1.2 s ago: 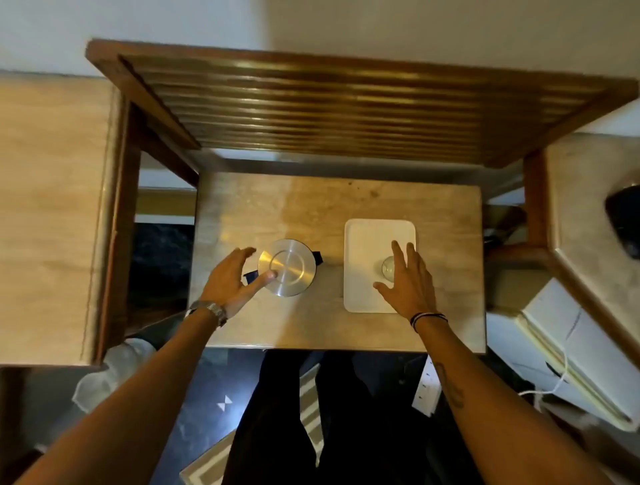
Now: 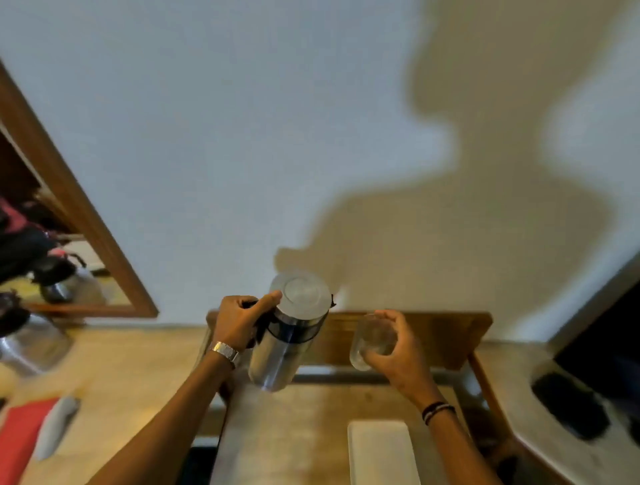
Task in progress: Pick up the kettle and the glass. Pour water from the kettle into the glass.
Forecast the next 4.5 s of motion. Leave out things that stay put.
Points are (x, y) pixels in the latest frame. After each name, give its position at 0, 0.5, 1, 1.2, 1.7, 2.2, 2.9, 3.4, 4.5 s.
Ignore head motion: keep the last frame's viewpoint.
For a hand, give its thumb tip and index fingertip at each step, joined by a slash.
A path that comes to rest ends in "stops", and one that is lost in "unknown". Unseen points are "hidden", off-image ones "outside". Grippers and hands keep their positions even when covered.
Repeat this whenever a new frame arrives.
steel kettle with blue band and handle: (288, 333) (296, 219) (291, 133) (254, 72) outside outside outside outside outside
clear drinking glass: (372, 342) (403, 208) (456, 140) (471, 126) (467, 109) (449, 132) (424, 137) (425, 136) (415, 145)
left hand: (279, 290)/(256, 323) (146, 46)/(213, 129) outside outside outside outside outside outside outside
right hand: (360, 356)/(375, 318) (392, 199)/(409, 150) (441, 120)/(454, 57) (456, 88)/(468, 25) (454, 65)/(461, 3) (432, 100)/(446, 40) (407, 110)/(418, 54) (413, 108)/(415, 53) (404, 119)/(409, 77)

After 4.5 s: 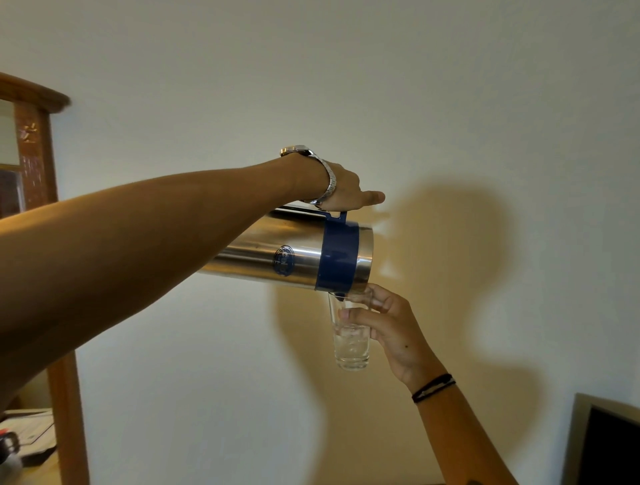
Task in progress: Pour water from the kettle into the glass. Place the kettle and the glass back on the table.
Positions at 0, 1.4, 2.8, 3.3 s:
steel kettle with blue band and handle: (274, 250) (261, 301) outside outside
clear drinking glass: (350, 331) (351, 321) (360, 470) outside
left hand: (380, 199)/(328, 206) (285, 191)/(276, 234) (209, 463)/(224, 475) outside
right hand: (341, 316)/(343, 291) (341, 311)/(344, 280) (352, 484)/(361, 442) outside

